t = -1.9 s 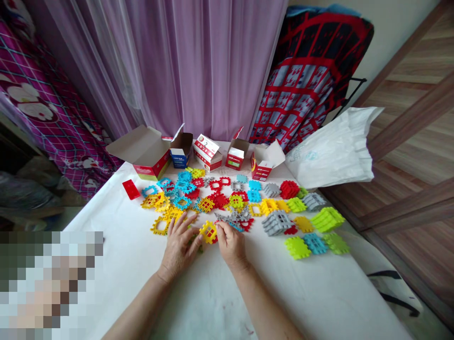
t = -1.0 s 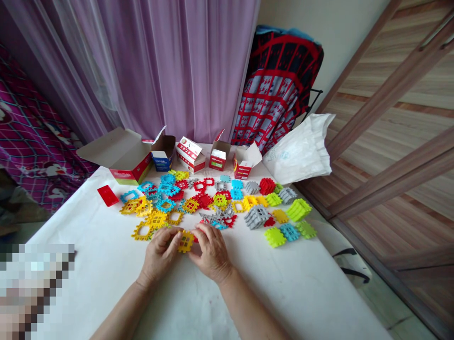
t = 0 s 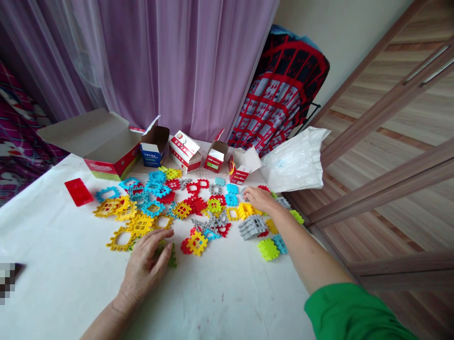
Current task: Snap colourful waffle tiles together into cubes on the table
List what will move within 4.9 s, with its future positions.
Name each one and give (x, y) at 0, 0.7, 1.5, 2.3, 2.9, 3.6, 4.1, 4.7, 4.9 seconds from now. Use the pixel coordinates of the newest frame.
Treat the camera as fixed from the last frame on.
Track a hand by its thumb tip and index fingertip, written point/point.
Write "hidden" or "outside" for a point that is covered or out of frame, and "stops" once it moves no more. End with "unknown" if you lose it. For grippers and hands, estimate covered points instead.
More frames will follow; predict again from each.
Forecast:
yellow square frame tile: (197, 244) (197, 244) (197, 244) (197, 244) (195, 242) (233, 242) stops
left hand: (169, 245)/(172, 234) (170, 244)/(173, 234) (169, 244)/(173, 234) (168, 243)/(172, 234) (167, 242)/(171, 234) (168, 243)/(171, 234) (167, 243)/(171, 233) (185, 251)/(193, 240) (212, 242)/(220, 231)
right hand: (248, 194)/(243, 195) (242, 199)/(237, 200) (239, 205)/(240, 206) (234, 203)/(233, 207) (200, 251)/(202, 238) (234, 248)/(241, 245) (234, 249)/(240, 246) (235, 254)/(232, 256) (238, 248)/(233, 249)

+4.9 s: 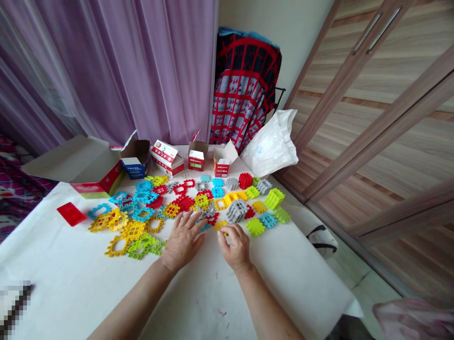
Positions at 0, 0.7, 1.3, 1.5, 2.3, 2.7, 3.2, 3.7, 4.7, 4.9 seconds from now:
red square waffle tile: hidden (208, 194) (208, 194) (208, 194) (206, 196) (208, 224) (199, 241) (198, 240) (252, 183) (254, 178)
left hand: (202, 233)/(208, 222) (195, 222)/(193, 220) (201, 218)/(199, 212) (206, 208)/(202, 206) (204, 201)/(202, 201) (203, 229)/(206, 225) (185, 251)/(185, 237) (176, 251)/(180, 243) stops
right hand: (222, 232)/(219, 234) (228, 233)/(224, 235) (226, 234)/(222, 237) (225, 233)/(222, 237) (225, 234)/(223, 237) (225, 235)/(225, 223) (220, 241)/(215, 240) (199, 249)/(202, 239) (253, 191)/(259, 180) (253, 184)/(258, 174)

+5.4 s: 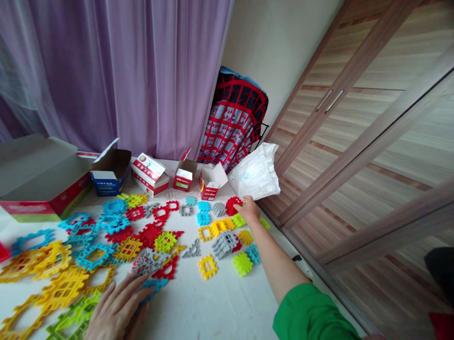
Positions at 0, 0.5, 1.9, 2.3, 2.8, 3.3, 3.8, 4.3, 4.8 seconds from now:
right hand: (235, 205)/(241, 198) (235, 205)/(241, 199) (234, 207)/(240, 201) (235, 206)/(240, 200) (235, 205)/(240, 200) (234, 204)/(239, 200) (235, 205)/(238, 201) (235, 204)/(239, 200) (222, 196)/(220, 194)

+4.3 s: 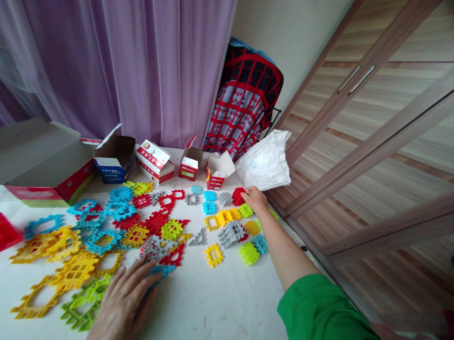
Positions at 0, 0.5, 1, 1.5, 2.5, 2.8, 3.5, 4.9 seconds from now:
yellow arch frame tile: (40, 297) (40, 297) (40, 297) (40, 297) hidden hidden (79, 274) hidden
left hand: (154, 293)/(160, 277) (152, 288)/(162, 277) (151, 290)/(162, 282) (138, 295)/(147, 286) (72, 252)/(72, 239) (90, 225)/(75, 220) (110, 219)/(100, 214) (161, 205)/(156, 200)
right hand: (243, 194)/(246, 190) (229, 186)/(227, 183) (196, 252)/(190, 249) (194, 269)/(185, 266) (200, 277)/(194, 272) (199, 278)/(194, 274) (197, 279)/(192, 276) (193, 278)/(186, 277)

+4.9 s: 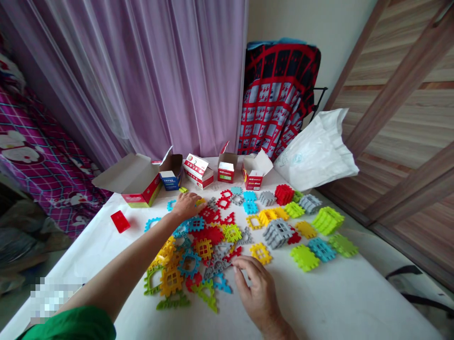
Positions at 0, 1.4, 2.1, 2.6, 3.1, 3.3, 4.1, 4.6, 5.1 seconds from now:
red square frame tile: (226, 194) (226, 194) (226, 194) (226, 194) (226, 194) (226, 194) (226, 183) (235, 214) (233, 215)
left hand: (206, 204)/(201, 201) (199, 285)/(204, 262) (199, 282)/(202, 262) (195, 277)/(199, 259) (190, 274)/(198, 259) stops
right hand: (239, 267)/(232, 265) (242, 268)/(236, 264) (248, 273)/(242, 256) (248, 276)/(241, 260) (243, 252)/(236, 244) (230, 216)/(225, 211) (226, 189)/(226, 188) (240, 214)/(239, 218) (237, 219)/(236, 220)

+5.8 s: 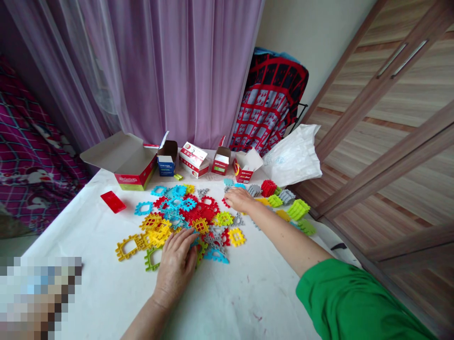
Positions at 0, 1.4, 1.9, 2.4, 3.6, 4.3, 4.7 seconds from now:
right hand: (227, 202)/(225, 202) (222, 222)/(226, 218) (216, 225)/(223, 218) (227, 223)/(231, 213) (234, 206)/(225, 202) (226, 206)/(228, 200) (219, 216)/(223, 209)

